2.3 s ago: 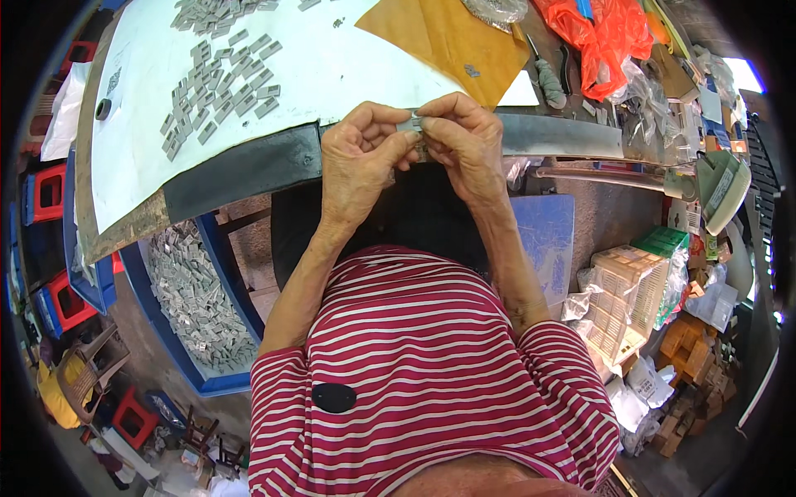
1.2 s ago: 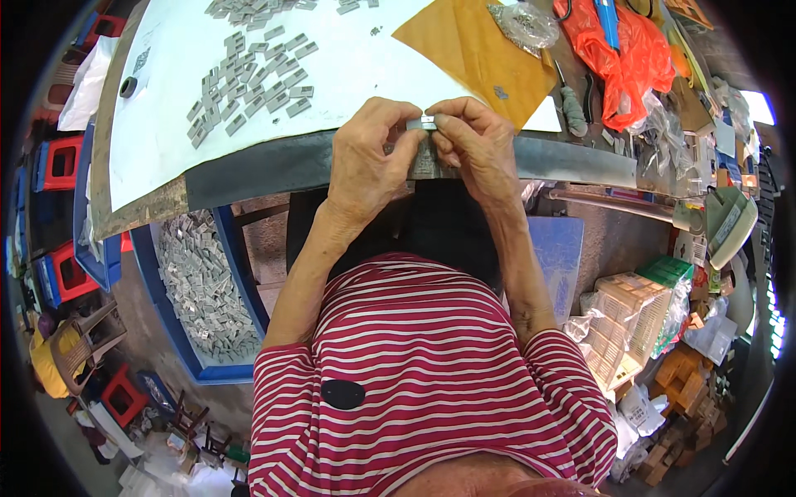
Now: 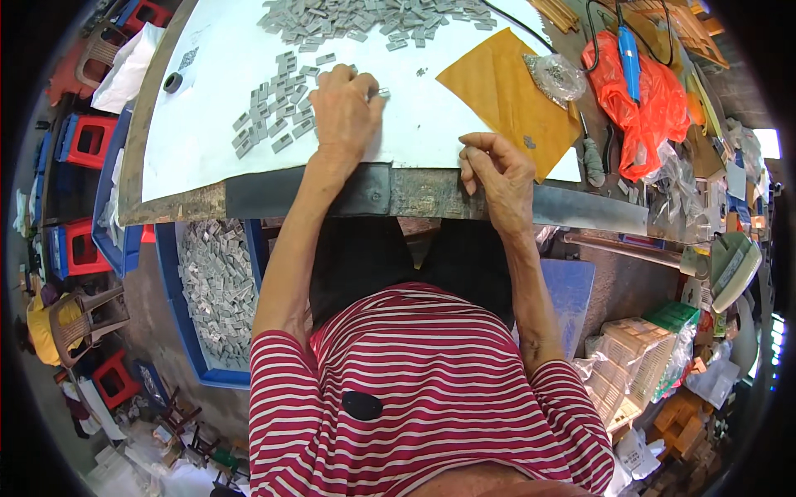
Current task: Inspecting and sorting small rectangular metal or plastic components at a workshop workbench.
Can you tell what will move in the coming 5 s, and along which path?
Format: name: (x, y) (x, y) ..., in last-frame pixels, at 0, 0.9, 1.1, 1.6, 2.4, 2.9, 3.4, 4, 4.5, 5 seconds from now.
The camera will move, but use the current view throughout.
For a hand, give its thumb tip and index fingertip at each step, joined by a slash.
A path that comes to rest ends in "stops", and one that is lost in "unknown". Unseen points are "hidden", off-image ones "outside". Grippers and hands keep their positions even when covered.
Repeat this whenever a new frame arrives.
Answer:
left hand: (379, 100)/(374, 95) (360, 91)/(358, 83) (388, 55)/(388, 47) (390, 64)/(397, 57) (395, 79)/(399, 69) stops
right hand: (471, 150)/(462, 143) (511, 162)/(503, 155) (530, 165)/(522, 158) (548, 148)/(545, 144) (532, 143)/(533, 138) (528, 134)/(530, 132) (527, 134)/(531, 131) (533, 135)/(535, 130) (538, 135)/(540, 131) (541, 139)/(542, 134)

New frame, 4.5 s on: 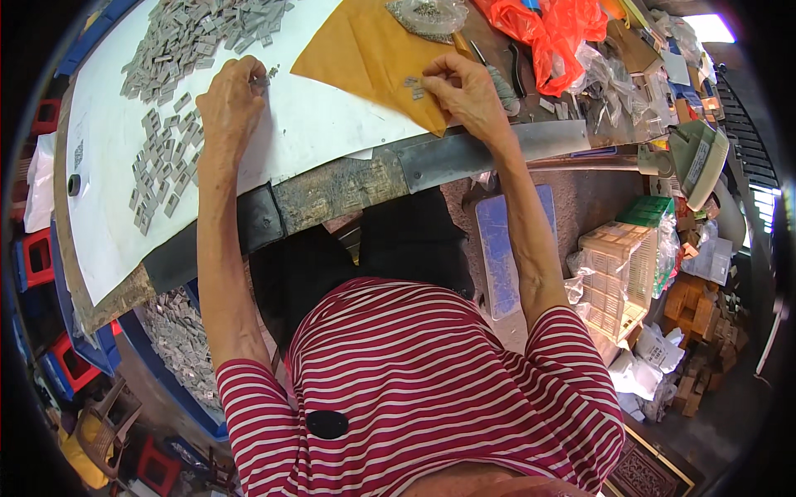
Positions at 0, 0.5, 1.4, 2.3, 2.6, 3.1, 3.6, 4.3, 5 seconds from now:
grey rectangular plate: (260, 82) (259, 82) (264, 77) (341, 124) (334, 133) (314, 124) (325, 127) (324, 138) (317, 132)
tiny shiny metal clip: hidden hidden hidden (389, 92) (360, 116) (337, 110) (342, 119) hidden hidden
left hand: (250, 88)/(257, 76) (251, 88)/(258, 74) (258, 86)/(264, 71) (347, 127)/(352, 111) (341, 134)/(345, 119) (324, 123)/(331, 115) (323, 132)/(326, 114) (320, 131)/(328, 120) (326, 135)/(330, 120)
right hand: (426, 81)/(428, 76) (429, 85)/(430, 79) (428, 84)/(435, 77) (397, 95)/(391, 89) (370, 115)/(360, 110) (350, 107)/(337, 101) (351, 114)/(342, 106) (346, 129)/(344, 124) (342, 117)/(337, 116)

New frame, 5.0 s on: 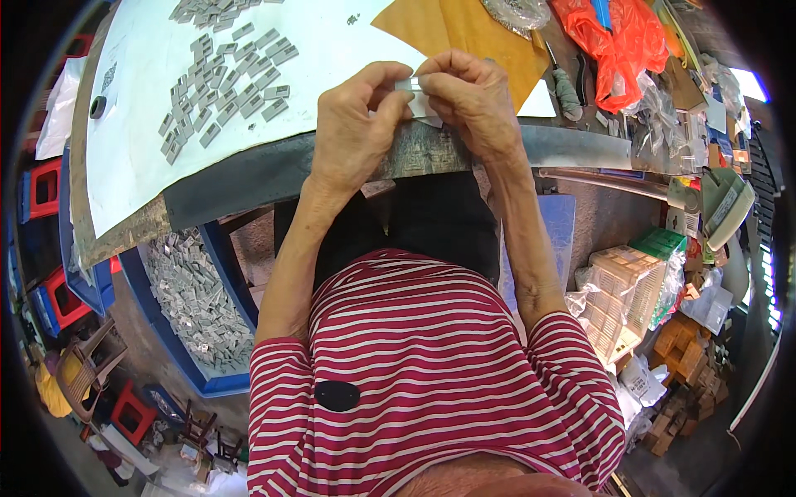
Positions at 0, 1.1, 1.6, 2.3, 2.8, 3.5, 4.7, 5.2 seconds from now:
grey rectangular plate: (408, 84) (384, 70) (278, 14) (263, 7) (262, 13) (261, 23) stops
grey rectangular plate: hidden hidden hidden hidden hidden (394, 83) (422, 93) (421, 99)
left hand: (405, 93)/(411, 79) (378, 79)/(376, 62) (278, 17)/(272, 9) (259, 12)/(261, 3) outside (393, 93)/(395, 68) (421, 103)/(424, 78) (419, 109)/(425, 87)
right hand: (425, 79)/(419, 77) (424, 74)/(413, 73) (450, 98)/(438, 96) (464, 115)/(453, 114) (481, 127)/(472, 125) (502, 77)/(501, 73) (506, 75)/(509, 73) (505, 76)/(510, 75)

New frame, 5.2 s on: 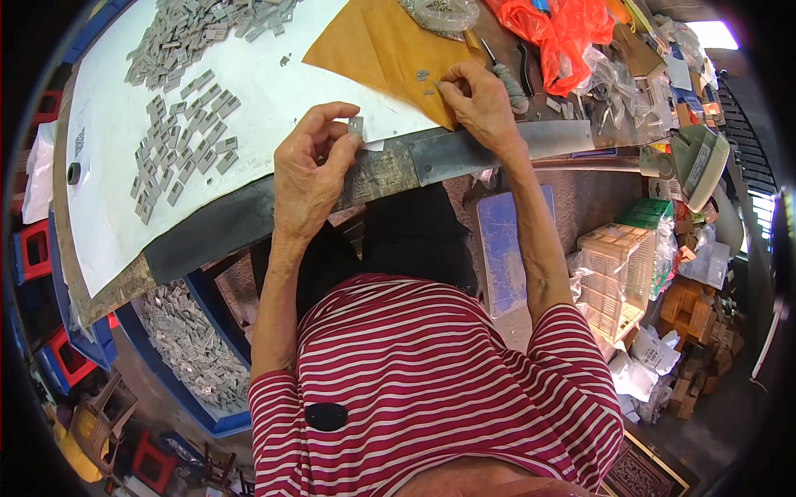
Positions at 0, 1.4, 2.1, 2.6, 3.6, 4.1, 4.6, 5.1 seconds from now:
grey rectangular plate: (356, 127) (348, 123) (364, 137) (372, 143) (367, 138) (358, 123) (277, 89) (228, 65)
tiny shiny metal clip: hidden (446, 79) (372, 132) hidden hidden hidden hidden hidden
left hand: (355, 137)/(358, 114) (348, 130)/(353, 108) (351, 135)/(358, 124) (362, 140)/(371, 137) (363, 145)/(368, 131) (355, 136)/(351, 119) (277, 97)/(268, 85) (225, 69)/(221, 63)
right hand: (444, 83)/(450, 81) (450, 81)/(446, 75) (379, 130)/(375, 122) (381, 144)/(383, 132) (381, 126)/(379, 125) (377, 104)/(369, 110) (415, 108)/(407, 107) (451, 108)/(445, 105)

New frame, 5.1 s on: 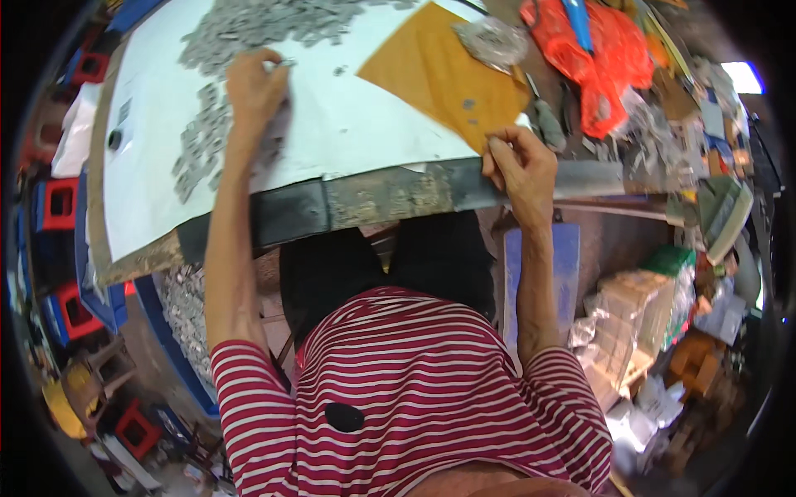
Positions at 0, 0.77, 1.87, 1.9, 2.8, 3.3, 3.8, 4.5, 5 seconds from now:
grey rectangular plate: hidden hidden hidden hidden (390, 105) (411, 125) (428, 147) (428, 156) (426, 155)
tiny shiny metal clip: hidden hidden hidden hidden (503, 118) (471, 126) (438, 146) (433, 152) hidden
left hand: (281, 69)/(278, 62) (272, 75)/(269, 63) (313, 44)/(313, 39) (311, 44)/(312, 39) (378, 100)/(378, 89) (398, 124)/(403, 117) (419, 153)/(421, 140) (423, 166)/(426, 152) (423, 159)/(424, 148)
right hand: (493, 140)/(488, 136) (482, 123)/(483, 117) (491, 124)/(495, 121) (491, 123)/(496, 121) (508, 116)/(500, 110) (478, 128)/(470, 119) (449, 146)/(443, 137) (441, 157)/(438, 145) (439, 153)/(434, 147)

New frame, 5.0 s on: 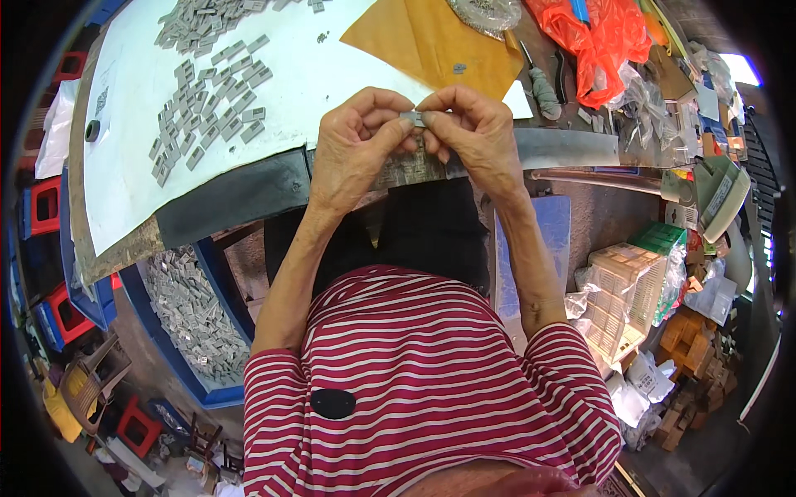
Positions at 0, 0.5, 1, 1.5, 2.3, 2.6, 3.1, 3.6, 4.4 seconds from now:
grey rectangular plate: (413, 119) (408, 118) (405, 121) (397, 121) (390, 121) (389, 122) (386, 117) (378, 114) (378, 114)
left hand: (410, 123)/(411, 112) (404, 117)/(406, 108) (401, 119)/(403, 110) (396, 128)/(395, 116) (384, 131)/(380, 114) (384, 130)/(382, 115) (376, 127)/(376, 107) (369, 123)/(368, 106) (368, 122)/(367, 104)
right hand: (427, 117)/(421, 111) (426, 112)/(419, 110) (418, 116)/(412, 115) (410, 114)/(405, 115) (404, 112)/(397, 111) (401, 117)/(393, 116) (401, 107)/(390, 106) (394, 105)/(384, 103) (389, 103)/(382, 104)

